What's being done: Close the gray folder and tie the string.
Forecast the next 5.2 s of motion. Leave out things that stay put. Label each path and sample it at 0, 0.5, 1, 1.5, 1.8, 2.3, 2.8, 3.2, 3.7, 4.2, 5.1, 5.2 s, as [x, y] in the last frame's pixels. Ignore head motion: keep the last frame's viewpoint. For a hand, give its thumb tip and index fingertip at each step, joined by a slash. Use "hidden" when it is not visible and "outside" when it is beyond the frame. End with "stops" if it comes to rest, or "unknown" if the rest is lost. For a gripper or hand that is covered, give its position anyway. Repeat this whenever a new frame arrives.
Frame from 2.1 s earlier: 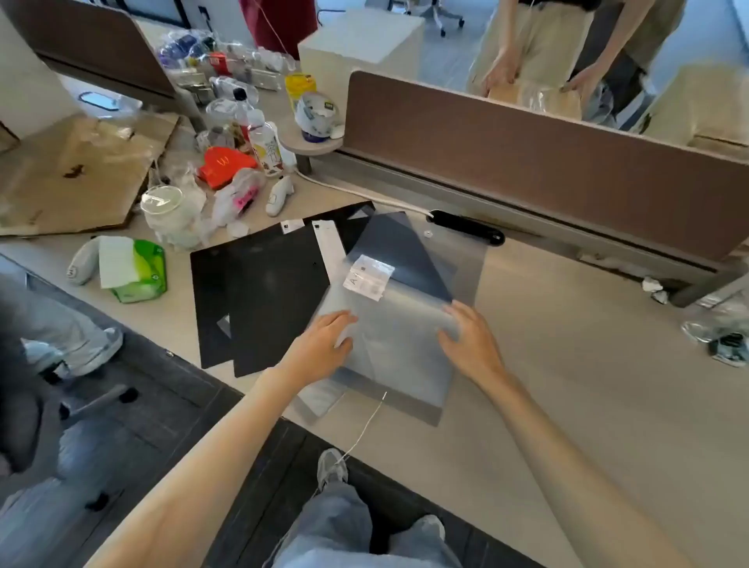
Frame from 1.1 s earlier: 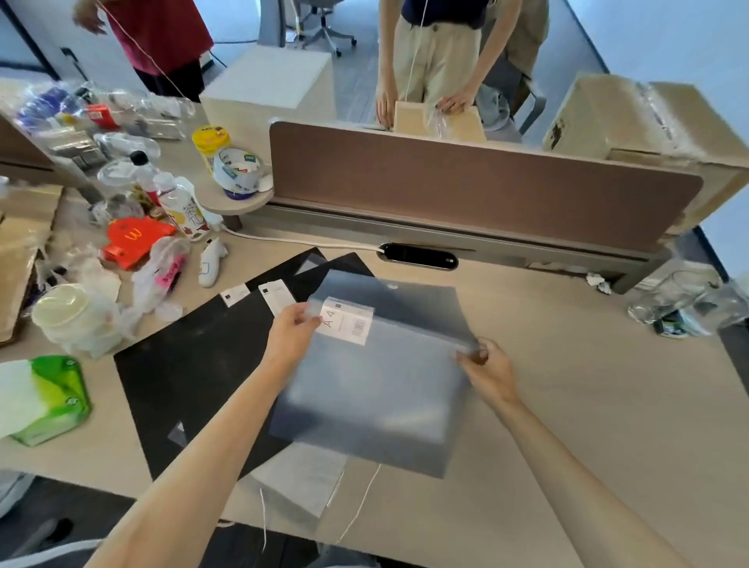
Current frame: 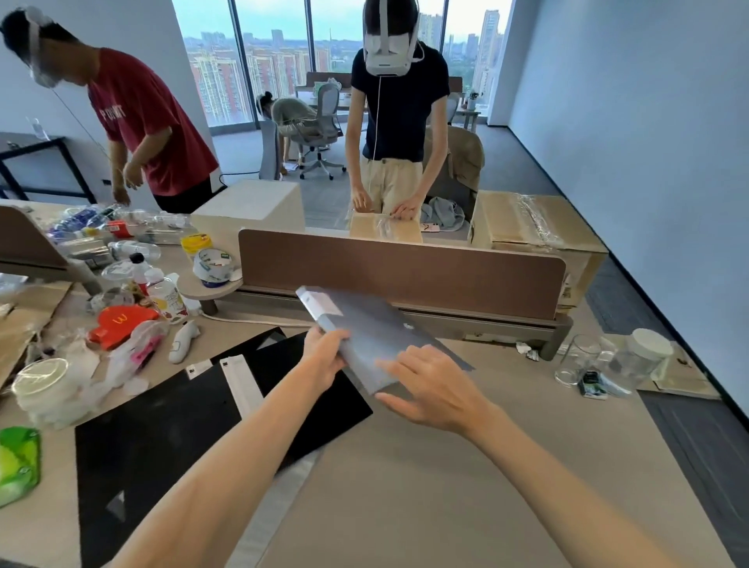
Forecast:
gray string-tie folder: [372, 334] [342, 327] [332, 411] [339, 463] [342, 463] stops
left hand: [349, 336]/[345, 326] [292, 331]/[290, 315] [286, 415]/[287, 380] [317, 498]/[333, 471] [364, 502]/[373, 468] [367, 533]/[378, 469] [361, 519]/[369, 481] [362, 517]/[374, 476] [374, 492]/[379, 468] [363, 487]/[375, 466] [372, 491]/[373, 460] [371, 492]/[371, 453]
right hand: [380, 388]/[383, 365] [379, 338]/[416, 308] [367, 420]/[379, 410] [428, 461]/[420, 463] [440, 481]/[436, 480] [455, 451]/[452, 455] [406, 469]/[408, 480] [379, 441]/[372, 443] [375, 445]/[367, 446] [386, 448]/[388, 448] [402, 492]/[402, 486] [403, 494]/[399, 486]

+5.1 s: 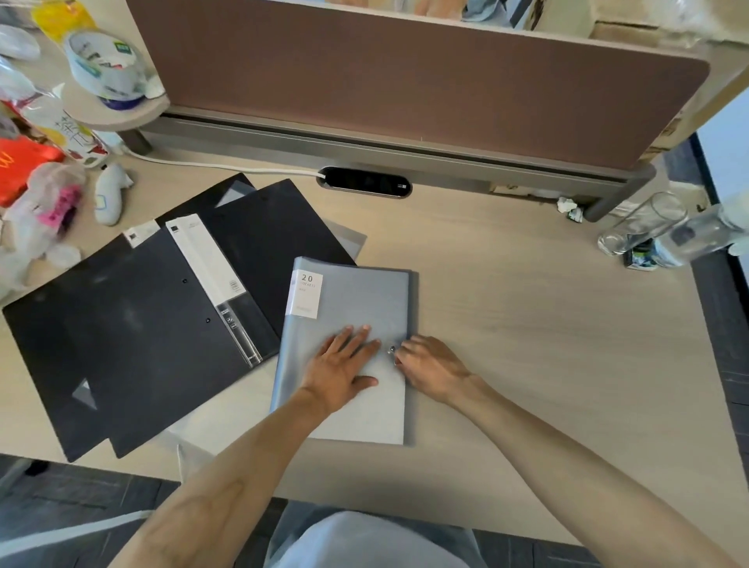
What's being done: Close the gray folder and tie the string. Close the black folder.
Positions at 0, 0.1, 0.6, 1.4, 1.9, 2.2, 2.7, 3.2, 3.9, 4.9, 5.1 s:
gray string-tie folder: [346, 351] [346, 351] [347, 348] [351, 349] [350, 349] [350, 350] [354, 352] [376, 357] [545, 361] [558, 326] [558, 326]
left hand: [376, 377]/[375, 342] [375, 377]/[374, 336] [370, 376]/[367, 327] [374, 374]/[371, 328] [375, 373]/[372, 329] [375, 374]/[372, 329] [327, 351]/[321, 314] [337, 337]/[330, 326] [512, 326]/[498, 306] [385, 330]/[390, 317] [323, 331]/[333, 328]
right hand: [410, 377]/[410, 373] [410, 378]/[407, 371] [387, 337]/[384, 330] [407, 344]/[413, 346] [427, 361]/[417, 359] [408, 356]/[413, 355] [430, 347]/[419, 336] [422, 356]/[427, 344] [606, 365]/[615, 363] [467, 319]/[459, 304] [406, 317]/[403, 304]

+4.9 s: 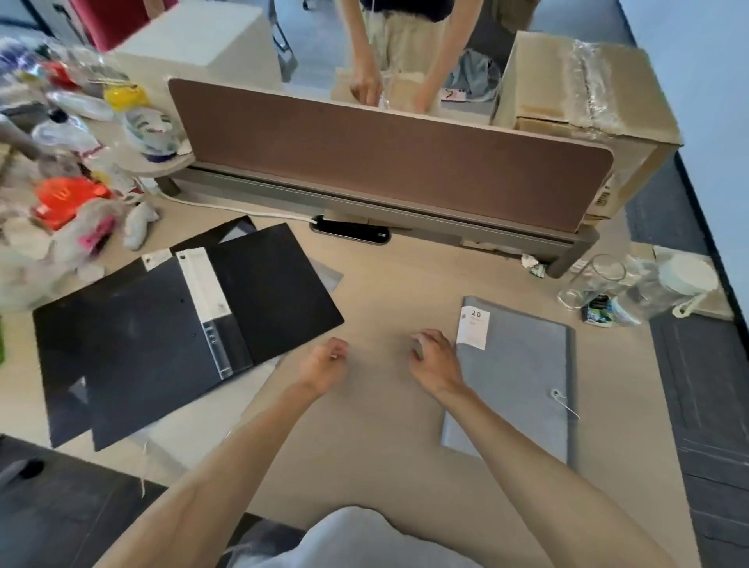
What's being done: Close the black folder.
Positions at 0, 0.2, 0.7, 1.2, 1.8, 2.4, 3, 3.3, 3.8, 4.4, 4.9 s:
black folder: [208, 321] [208, 321] [208, 321] [217, 320] [215, 329] [212, 330] [169, 256] [181, 204] [255, 268] [328, 339] [346, 334]
left hand: [340, 355]/[347, 346] [286, 352]/[296, 351] [179, 349]/[191, 339] [195, 377]/[196, 337] [202, 373]/[199, 347] [214, 391]/[200, 339] [148, 346]/[106, 296] [108, 259]/[84, 233] [192, 303]/[192, 288] [275, 353]/[279, 325] [358, 358]/[369, 349]
right hand: [415, 353]/[412, 340] [359, 346]/[361, 335] [254, 327]/[259, 320] [290, 297]/[314, 287] [304, 303]/[313, 317] [322, 318]/[333, 326] [269, 268]/[266, 255] [274, 241]/[262, 227] [310, 292]/[335, 271] [360, 366]/[379, 354] [442, 397]/[446, 388]

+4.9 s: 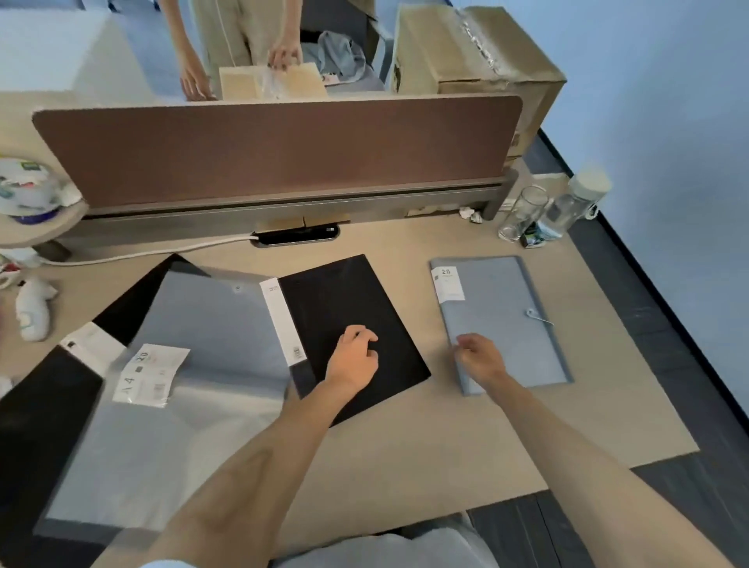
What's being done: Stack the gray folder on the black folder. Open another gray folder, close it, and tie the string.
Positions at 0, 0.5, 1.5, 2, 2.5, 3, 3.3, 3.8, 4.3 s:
gray string-tie folder: [500, 322] [497, 323] [355, 337] [340, 335] [397, 334] [477, 333] stops
black folder: [343, 328] [343, 328] [343, 328] [343, 328] [440, 396] [506, 402] [535, 389] stops
gray string-tie folder: [181, 392] [181, 392] [181, 392] [181, 392] [181, 392] [181, 392] [181, 392] [181, 392] [198, 394]
left hand: [370, 349]/[375, 337] [467, 339]/[457, 328] [314, 356]/[307, 348] [301, 356]/[282, 340] [361, 359]/[356, 348] [434, 346]/[435, 335] [387, 358]/[377, 335] [241, 433]/[223, 409] [199, 462]/[187, 425]
right hand: [458, 351]/[455, 343] [529, 326]/[527, 318] [394, 314]/[403, 302] [368, 312]/[384, 299] [439, 325]/[442, 319] [514, 321]/[526, 318] [455, 322]/[447, 304] [304, 391]/[306, 374] [256, 365]/[251, 368]

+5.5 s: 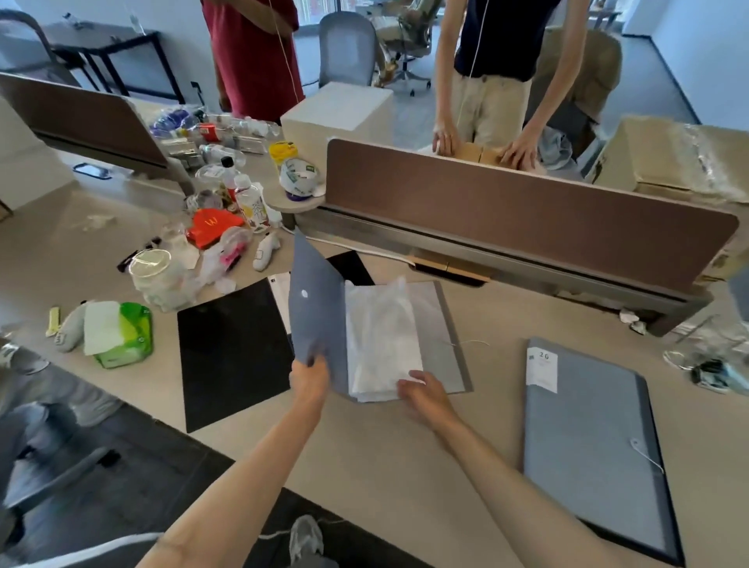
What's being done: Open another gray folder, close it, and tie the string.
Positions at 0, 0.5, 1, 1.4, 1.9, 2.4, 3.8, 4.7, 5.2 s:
gray string-tie folder: [369, 334] [349, 326] [356, 323] [399, 331] [405, 340] [395, 345] [381, 352] [379, 356] [382, 358]
left hand: [322, 353]/[317, 357] [273, 345]/[281, 336] [289, 328]/[285, 307] [397, 370]/[387, 313] [407, 402]/[404, 363] [390, 409]/[390, 378] [392, 389]/[401, 367] [394, 396]/[414, 380] [398, 395]/[418, 370]
right hand: [397, 386]/[404, 374] [387, 367]/[418, 344] [420, 375]/[439, 363] [482, 391]/[483, 368] [485, 375]/[480, 357] [485, 394]/[484, 380] [501, 405]/[493, 404] [418, 344]/[415, 350] [413, 343]/[412, 347]

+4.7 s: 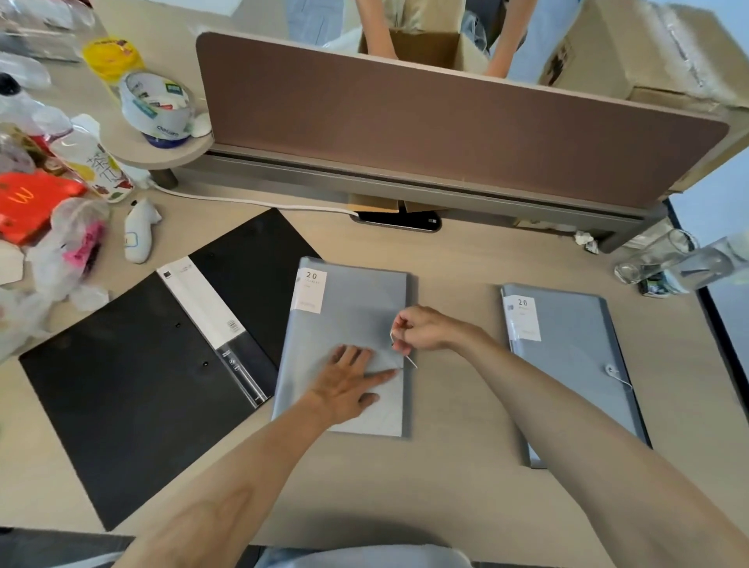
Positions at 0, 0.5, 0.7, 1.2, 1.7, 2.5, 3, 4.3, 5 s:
left hand: [377, 393]/[394, 366] [382, 390]/[398, 354] [386, 384]/[392, 353] [389, 379]/[390, 344] [381, 381]/[387, 351] [376, 376]/[386, 350] [361, 376]/[376, 352] [368, 373]/[379, 344] [325, 353]/[330, 329]
right hand: [396, 330]/[396, 339] [386, 325]/[388, 332] [383, 324]/[384, 329] [378, 327]/[377, 331] [383, 320]/[383, 323] [409, 355]/[405, 356] [397, 346]/[388, 346] [403, 348]/[404, 350] [415, 349]/[407, 335]

